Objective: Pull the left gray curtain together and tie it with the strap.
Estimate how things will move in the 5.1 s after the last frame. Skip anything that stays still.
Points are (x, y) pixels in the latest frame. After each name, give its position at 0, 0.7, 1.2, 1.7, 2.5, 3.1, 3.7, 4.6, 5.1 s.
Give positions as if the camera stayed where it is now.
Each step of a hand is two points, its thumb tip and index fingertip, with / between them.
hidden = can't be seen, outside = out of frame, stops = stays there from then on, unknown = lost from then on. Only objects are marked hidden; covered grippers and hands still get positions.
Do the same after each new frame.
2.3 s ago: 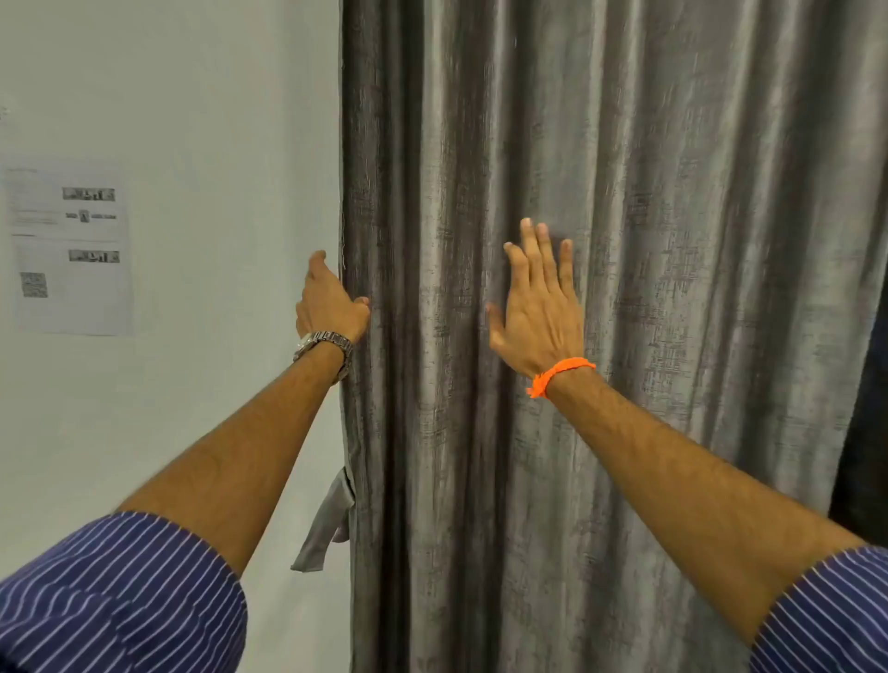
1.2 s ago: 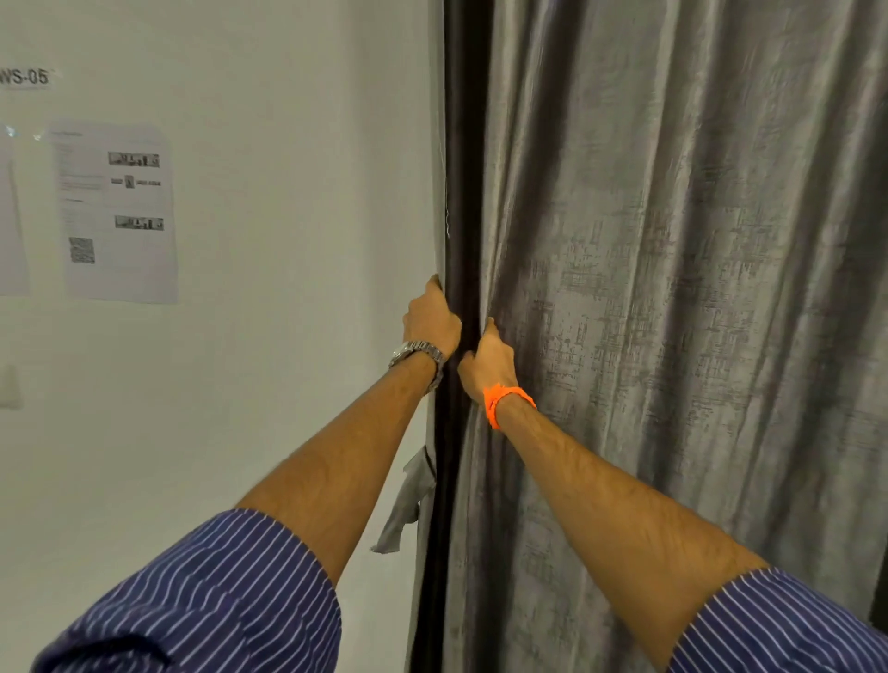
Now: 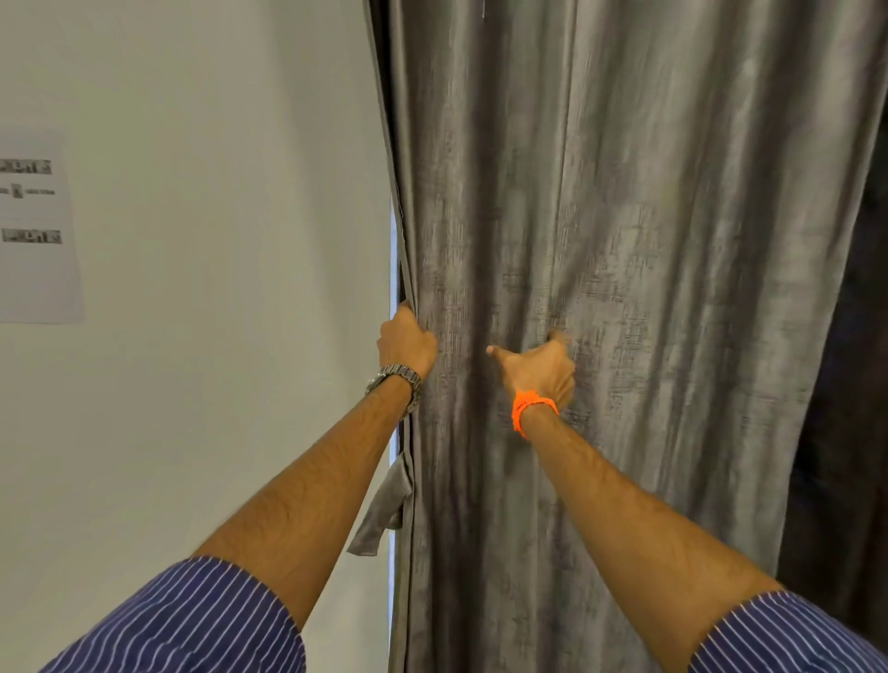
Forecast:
gray curtain: (610, 333) (612, 335) (622, 349) (611, 327) (563, 321) (585, 311) (588, 332) (613, 344) (609, 364)
left hand: (419, 329)/(419, 316) (480, 296)/(463, 310) (468, 345)/(470, 332) (476, 337)/(482, 334) (478, 340)/(488, 341) (525, 336)/(524, 338) (555, 346)/(551, 379) (565, 366)/(547, 391) (560, 367)/(538, 380)

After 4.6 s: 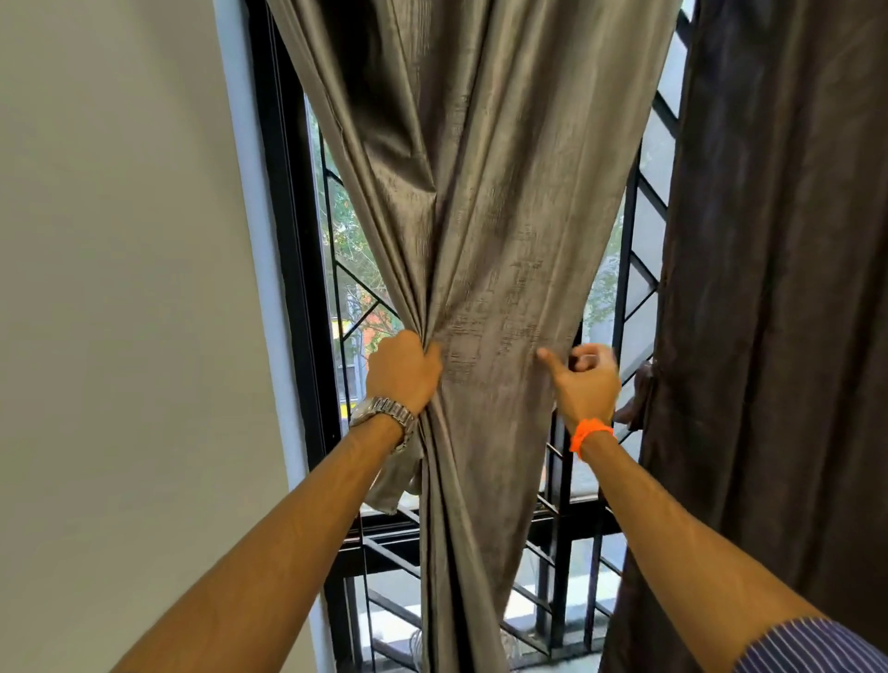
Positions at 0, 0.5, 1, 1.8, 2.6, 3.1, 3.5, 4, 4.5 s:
gray curtain: (499, 305) (496, 327) (452, 307) (450, 310) (458, 296) (478, 309) (465, 314) (496, 317) (520, 329)
gray fabric strap: (393, 479) (393, 479) (393, 479) (447, 473) (425, 460) (445, 476) (446, 478) (559, 418) (618, 428)
left hand: (437, 334)/(417, 363) (436, 334)/(417, 350) (444, 339)/(431, 360) (435, 458)/(442, 437) (430, 438)/(450, 412) (459, 404)/(479, 407) (464, 407)/(483, 410) (453, 408)/(485, 423) (538, 401)/(483, 417)
right hand: (536, 355)/(566, 359) (485, 415)/(500, 408) (411, 427)/(429, 389) (461, 406)/(462, 408) (453, 411)/(450, 398) (510, 389)/(495, 392) (489, 423)/(484, 417) (548, 406)/(547, 415) (592, 415)/(600, 431)

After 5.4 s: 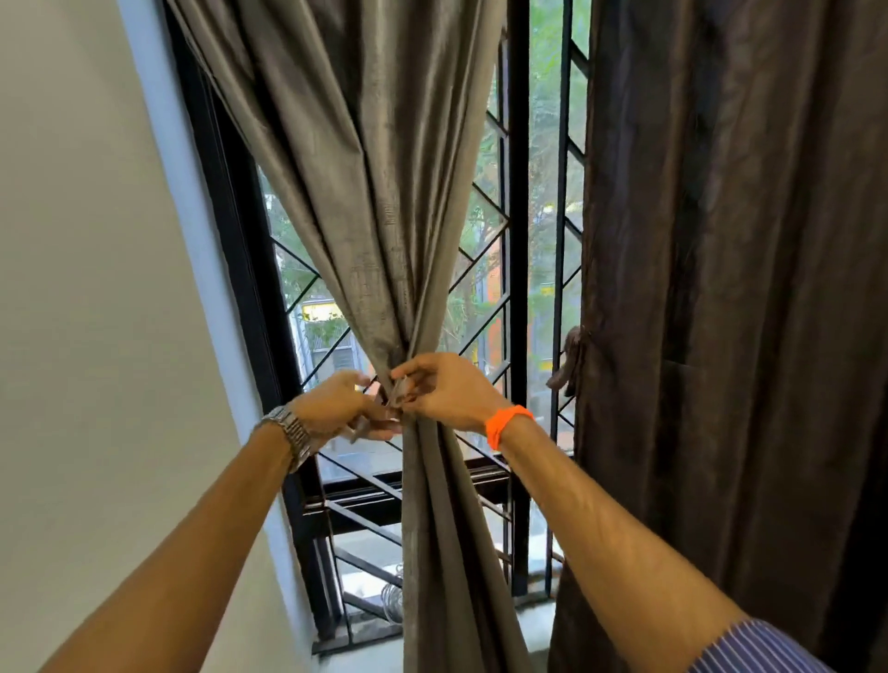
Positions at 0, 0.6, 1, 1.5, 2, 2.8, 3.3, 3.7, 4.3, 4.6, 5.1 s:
gray curtain: (393, 298) (387, 300) (409, 284) (399, 269) (384, 286) (365, 288) (374, 292) (375, 296) (364, 291) (338, 280) (310, 290)
gray fabric strap: (388, 402) (408, 400) (439, 397) (448, 378) (408, 376) (370, 388) (387, 385) (396, 377) (387, 351) (390, 363) (343, 393)
left hand: (387, 419)/(385, 407) (407, 401)/(404, 402) (447, 404)/(442, 394) (457, 403)/(454, 389) (400, 373)/(393, 378) (363, 376)/(367, 386) (397, 365)/(391, 375) (397, 395)/(390, 373) (404, 386)/(405, 386) (373, 376)/(379, 370) (352, 372)/(338, 351)
right hand: (406, 403)/(394, 381) (419, 374)/(424, 373) (440, 375)/(443, 374) (441, 363)/(438, 365) (430, 360)/(435, 363) (388, 387)/(376, 376) (430, 401)/(394, 383) (416, 404)/(413, 376) (398, 348)/(394, 350) (387, 348)/(369, 348) (344, 397)/(356, 381)

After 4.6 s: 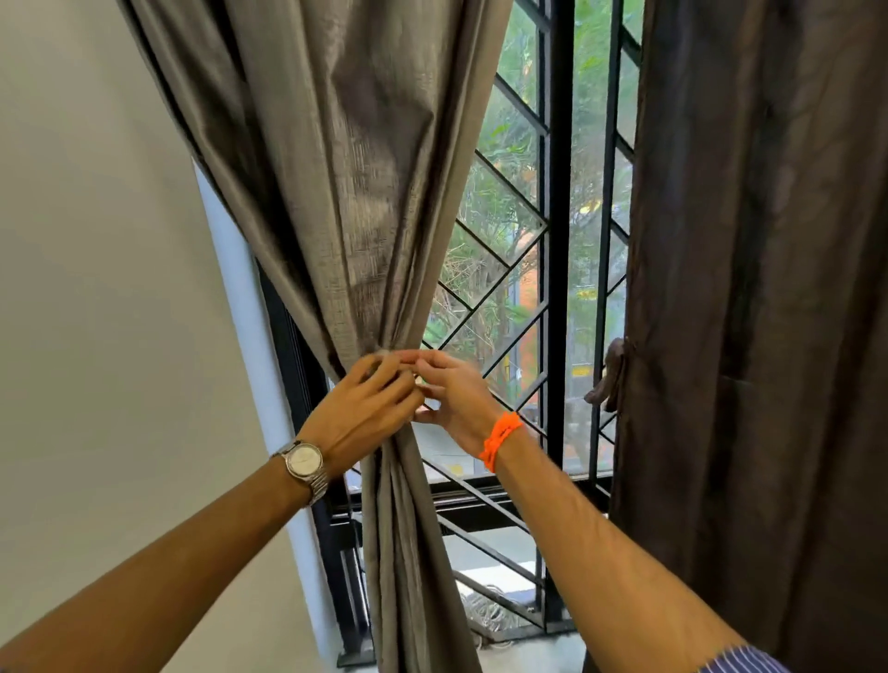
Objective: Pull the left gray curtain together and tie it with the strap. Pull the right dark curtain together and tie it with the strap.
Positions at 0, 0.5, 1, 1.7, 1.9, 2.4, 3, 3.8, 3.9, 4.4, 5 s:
gray curtain: (364, 291) (339, 302) (362, 292) (383, 282) (405, 284) (401, 295) (401, 298) (387, 310) (388, 310) (385, 251) (385, 251)
gray fabric strap: (418, 380) (367, 411) (389, 416) (391, 367) (411, 378) (404, 381) (405, 381) (419, 396) stops
left hand: (400, 394)/(406, 388) (377, 388)/(363, 366) (419, 372)/(387, 372) (376, 382)/(363, 373) (393, 391)/(387, 376) (408, 364)/(401, 381) (400, 373)/(397, 393) (410, 376)/(401, 365) (419, 377)/(402, 364) (498, 338)/(477, 336) (717, 271)/(689, 213)
right hand: (415, 364)/(396, 364) (369, 415)/(381, 398) (417, 390)/(410, 388) (378, 354)/(399, 339) (390, 356)/(428, 340) (404, 412)/(413, 363) (413, 387)/(416, 378) (448, 404)/(459, 392) (456, 404)/(467, 391) (562, 355)/(572, 335) (692, 318)/(736, 230)

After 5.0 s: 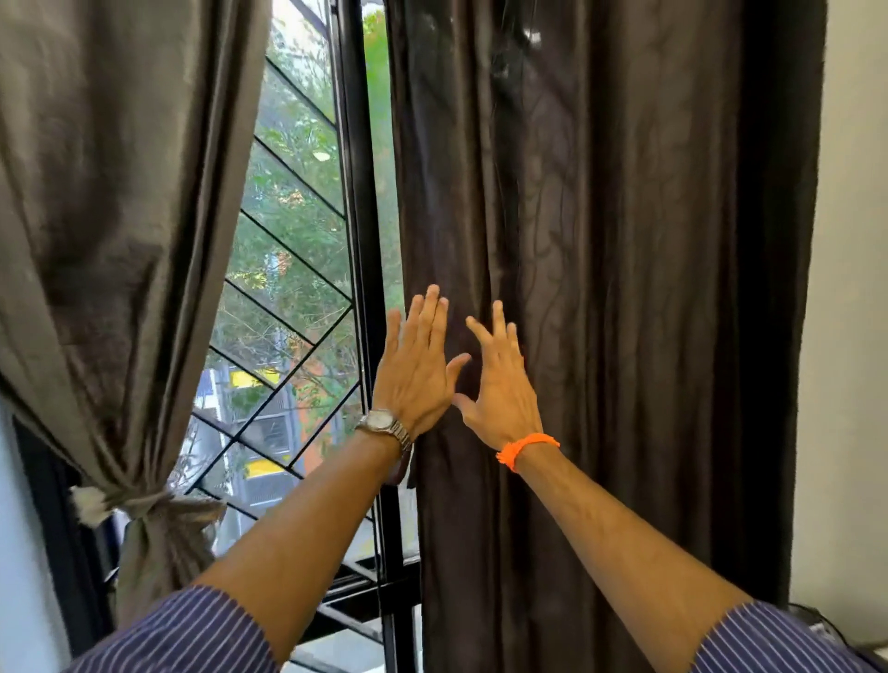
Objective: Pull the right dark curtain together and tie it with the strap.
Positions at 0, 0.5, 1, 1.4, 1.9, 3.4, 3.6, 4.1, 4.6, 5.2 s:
dark brown curtain: (604, 333) (618, 319) (620, 340) (610, 339) (602, 345) (580, 328) (594, 332) (621, 339) (640, 341) (623, 340)
left hand: (463, 353)/(438, 301) (492, 345)/(437, 307) (481, 360)/(454, 314) (493, 374)/(473, 328) (547, 350)/(528, 343) (510, 374)/(521, 343) (521, 372)/(522, 338) (565, 376)/(576, 361) (594, 363)/(598, 373) (576, 374)/(561, 367)
right hand: (450, 397)/(471, 318) (463, 421)/(464, 424) (532, 351)/(619, 333) (541, 371)/(549, 369) (520, 371)/(509, 370) (553, 362)/(560, 374) (575, 372)/(585, 370) (573, 401)/(572, 390) (571, 413)/(579, 372) (598, 395)/(671, 389)

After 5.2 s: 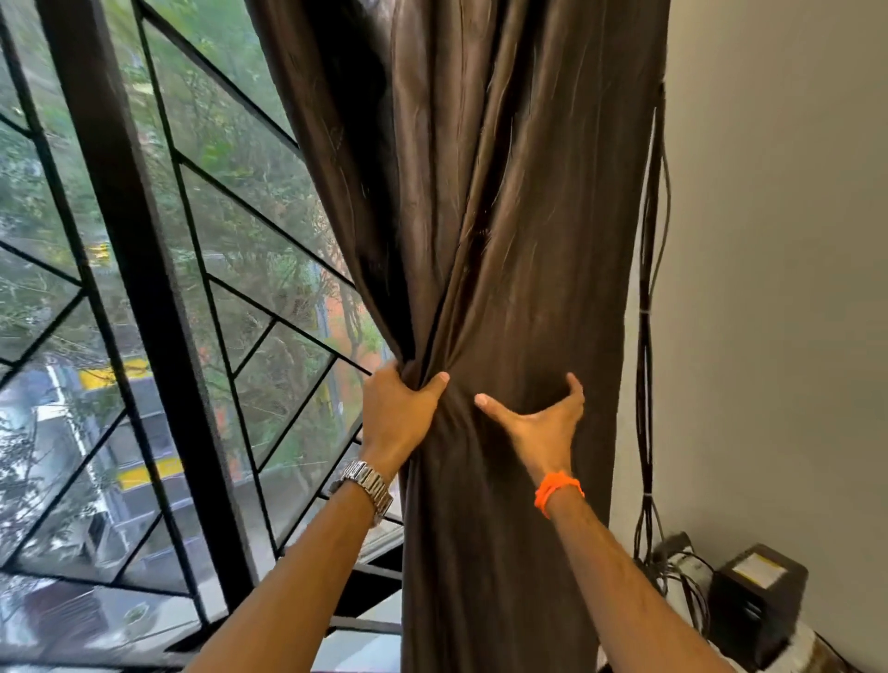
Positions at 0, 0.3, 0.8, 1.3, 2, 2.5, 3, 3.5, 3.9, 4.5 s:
dark brown curtain: (502, 319) (436, 321) (470, 333) (480, 340) (465, 333) (474, 328) (489, 322) (493, 324) (492, 331) (482, 328)
dark brown fabric strap: hidden hidden hidden hidden hidden (470, 382) (470, 382) (470, 382) (448, 380) (438, 422)
left hand: (445, 371)/(427, 362) (416, 368)/(398, 353) (457, 386)/(452, 374) (484, 372)/(467, 373) (440, 363)/(443, 364) (457, 386)/(462, 363) (505, 351)/(512, 359) (493, 345)/(522, 355) (481, 382)/(496, 380) (457, 389)/(442, 396)
right hand: (476, 396)/(562, 373) (447, 390)/(470, 374) (457, 405)/(465, 366) (442, 466)/(435, 400) (493, 367)/(502, 360) (479, 385)/(479, 370) (477, 423)/(491, 353) (492, 409)/(504, 357) (506, 385)/(502, 366) (503, 388)/(504, 373)

